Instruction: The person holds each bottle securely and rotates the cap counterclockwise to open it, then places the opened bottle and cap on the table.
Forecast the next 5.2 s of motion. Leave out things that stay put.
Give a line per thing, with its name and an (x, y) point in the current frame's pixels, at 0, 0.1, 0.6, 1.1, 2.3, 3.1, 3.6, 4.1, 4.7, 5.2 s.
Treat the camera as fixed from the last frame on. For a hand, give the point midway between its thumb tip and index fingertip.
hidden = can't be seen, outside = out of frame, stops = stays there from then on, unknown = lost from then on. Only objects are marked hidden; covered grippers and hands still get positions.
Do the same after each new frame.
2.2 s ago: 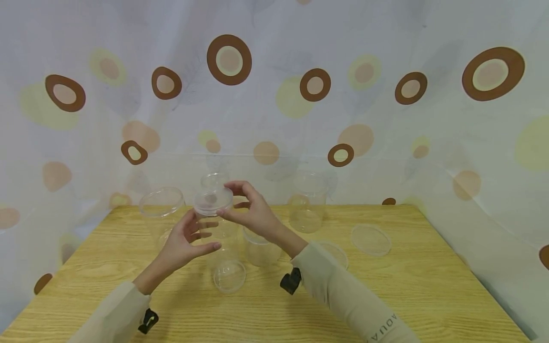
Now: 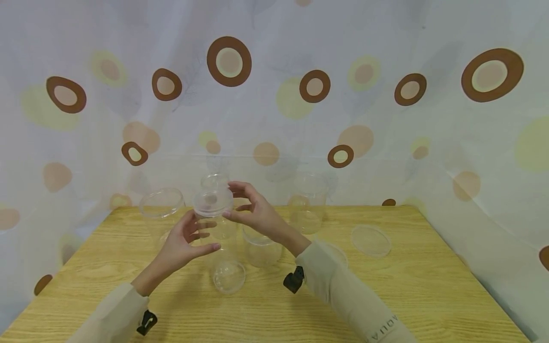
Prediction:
narrow clear plastic jar: (220, 239) (219, 239) (220, 239) (220, 240) (221, 238) (221, 240) (219, 233) (218, 219) (222, 189) (239, 174)
small clear plastic lid: (213, 201) (212, 201) (213, 200) (213, 201) (214, 199) (222, 189) (242, 180) (275, 193) (297, 223) (300, 237)
left hand: (222, 223) (222, 223) (223, 224) (223, 225) (224, 222) (225, 224) (223, 220) (224, 210) (230, 184) (248, 167)
right hand: (234, 197) (234, 197) (230, 199) (230, 197) (230, 198) (236, 188) (255, 178) (283, 190) (302, 221) (304, 232)

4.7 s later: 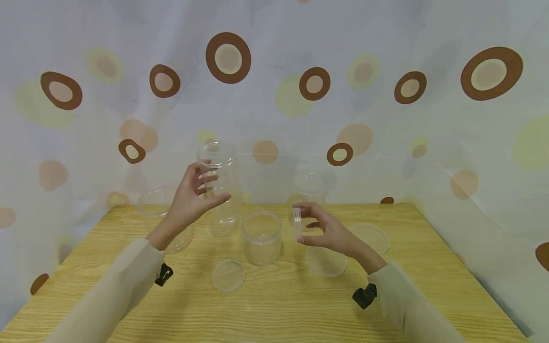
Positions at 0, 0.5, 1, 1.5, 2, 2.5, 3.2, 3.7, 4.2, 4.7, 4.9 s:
narrow clear plastic jar: (221, 188) (239, 172) (253, 175) (258, 186) (257, 196) stops
small clear plastic lid: (297, 222) (300, 236) (298, 251) (294, 261) (293, 266) stops
left hand: (229, 183) (247, 166) (261, 165) (263, 175) (264, 183) (264, 190) (264, 191) (263, 188) (262, 179) (267, 170) (270, 168)
right hand: (301, 220) (303, 230) (299, 248) (294, 258) (293, 261) (293, 264) (294, 265) (294, 265) (296, 258) (304, 228) (310, 216)

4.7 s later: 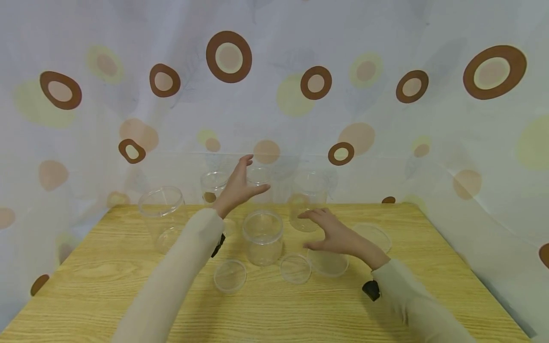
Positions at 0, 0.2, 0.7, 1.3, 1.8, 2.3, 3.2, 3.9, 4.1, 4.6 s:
wide clear plastic jar: (309, 203) (309, 203) (309, 203) (309, 203) (309, 203) (309, 203) (308, 203) (311, 204) (313, 205) (318, 209)
large clear plastic lid: (311, 181) (311, 181) (311, 181) (311, 181) (311, 181) (311, 181) (310, 181) (314, 179) (316, 178) (322, 177)
left hand: (268, 170) (271, 168) (286, 165) (305, 183) (305, 194) (303, 194) (304, 193) (308, 190) (310, 189) (316, 190)
right hand: (305, 229) (311, 216) (322, 190) (329, 180) (327, 181) (325, 182) (325, 182) (329, 179) (331, 177) (336, 178)

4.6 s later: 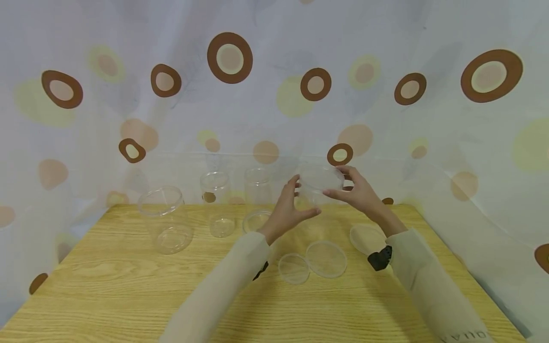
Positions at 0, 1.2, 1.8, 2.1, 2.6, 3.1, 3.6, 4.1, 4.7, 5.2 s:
wide clear plastic jar: (317, 209) (322, 234) (319, 237) (319, 239) (319, 240) (318, 242) (317, 239) stops
large clear plastic lid: (322, 177) (327, 200) (323, 203) (323, 206) (324, 208) (323, 208) (322, 206) (323, 208) (320, 203) (319, 203)
left hand: (315, 190) (321, 215) (321, 219) (321, 221) (320, 224) (319, 226) (318, 223) (318, 224) (316, 221) (316, 220)
right hand: (335, 178) (336, 198) (331, 200) stops

